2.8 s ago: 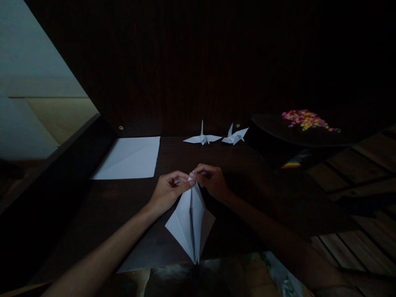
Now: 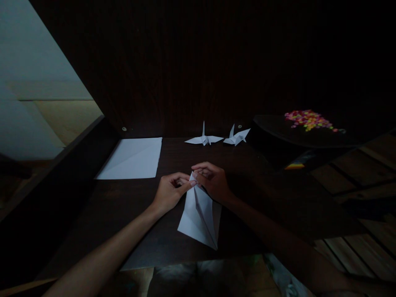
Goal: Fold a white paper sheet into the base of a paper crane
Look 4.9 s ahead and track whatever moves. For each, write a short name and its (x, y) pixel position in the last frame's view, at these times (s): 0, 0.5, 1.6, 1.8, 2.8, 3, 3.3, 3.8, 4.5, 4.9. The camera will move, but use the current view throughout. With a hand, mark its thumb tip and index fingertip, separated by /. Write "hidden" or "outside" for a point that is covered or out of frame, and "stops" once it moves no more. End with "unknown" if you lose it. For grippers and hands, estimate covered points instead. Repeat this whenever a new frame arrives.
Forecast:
partly folded white origami paper: (200, 213) (201, 213) (199, 213) (200, 213) (203, 212) (204, 213) (203, 215) (199, 218) (197, 222) (196, 222)
left hand: (198, 183)/(194, 182) (196, 182)/(194, 182) (196, 184)/(195, 182) (196, 182)/(195, 181) (192, 179)/(192, 180) (192, 179)/(192, 180) (192, 178)/(191, 181) (190, 178)/(189, 181) stops
right hand: (194, 174)/(193, 170) (192, 177)/(193, 170) (194, 175)/(195, 171) (194, 176)/(193, 171) (195, 176)/(198, 174) (195, 176)/(199, 176) (195, 177)/(199, 176) (194, 177)/(194, 180) stops

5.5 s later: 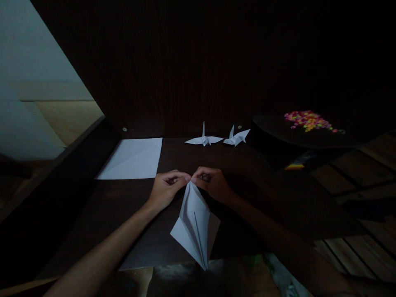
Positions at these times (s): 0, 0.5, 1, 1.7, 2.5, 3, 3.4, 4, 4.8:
partly folded white origami paper: (195, 223) (195, 219) (185, 205) (192, 197) (198, 193) (196, 194) stops
left hand: (190, 178)/(190, 180) (188, 176)/(190, 178) (187, 173)/(188, 176) (186, 177)/(187, 179) (181, 180)/(184, 177) (186, 190)/(186, 191) (189, 190)/(190, 191) (194, 206)/(195, 182) (200, 226)/(195, 173)
right hand: (192, 180)/(193, 182) (192, 179)/(193, 181) (192, 177)/(193, 181) (196, 171)/(196, 174) (212, 164)/(207, 165) (208, 189)/(205, 188) (206, 189)/(202, 190) (204, 204)/(198, 191) (205, 224)/(194, 175)

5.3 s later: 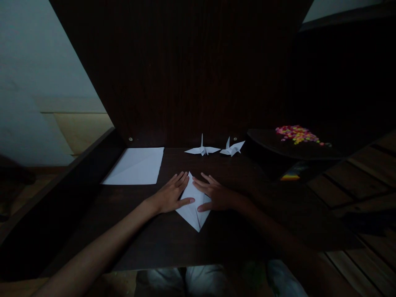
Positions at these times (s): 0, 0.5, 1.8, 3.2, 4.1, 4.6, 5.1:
partly folded white origami paper: (194, 203) (194, 203) (193, 192) (193, 191) (191, 190) (193, 188) (194, 187)
left hand: (194, 202)/(191, 177) (194, 204)/(194, 176) (187, 192)/(194, 181) (194, 202)/(196, 178) (194, 210)/(195, 178) (192, 198)/(188, 168) (187, 188)/(183, 173)
right hand: (197, 213)/(192, 182) (197, 215)/(189, 182) (199, 186)/(197, 179) (196, 226)/(193, 196) (194, 206)/(193, 185) (198, 193)/(196, 180) (200, 185)/(196, 178)

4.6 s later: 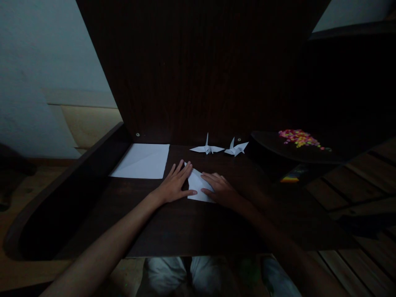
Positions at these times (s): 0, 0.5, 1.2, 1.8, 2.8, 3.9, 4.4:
left hand: (197, 194)/(193, 166) (192, 184)/(187, 171) (191, 181)/(194, 182) (198, 194)/(203, 184) (197, 211)/(203, 177) (194, 185)/(198, 179) (202, 201)/(199, 178)
right hand: (202, 190)/(200, 178) (204, 182)/(200, 176) (205, 184)/(199, 184) (201, 199)/(198, 186) (208, 190)/(203, 185) (205, 179)/(206, 180) (202, 187)/(197, 175)

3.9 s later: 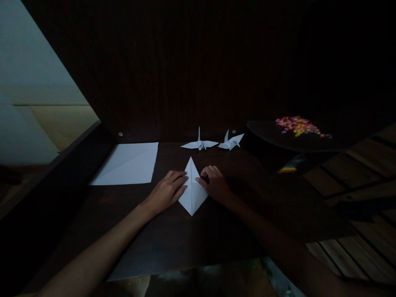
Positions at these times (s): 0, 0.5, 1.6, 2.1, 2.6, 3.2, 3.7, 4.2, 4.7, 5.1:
partly folded white origami paper: (192, 188) (191, 190) (190, 186) (187, 186) (185, 185) (185, 188) (192, 190) (198, 202) stops
left hand: (185, 187)/(190, 179) (195, 203)/(191, 177) (184, 199)/(187, 192) (184, 198)/(187, 193) (188, 202)/(191, 184) (182, 187)/(186, 184) (185, 186)/(182, 186) (192, 199)/(194, 192) (191, 203)/(194, 187) (190, 204)/(191, 179)
right hand: (197, 178)/(199, 179) (195, 187)/(189, 174) (201, 181)/(199, 171) (199, 191)/(193, 179) (195, 184)/(191, 180) (200, 180)/(199, 178) (202, 172)/(202, 163) (196, 182)/(195, 182) (201, 191)/(194, 186) (195, 191)/(187, 178)

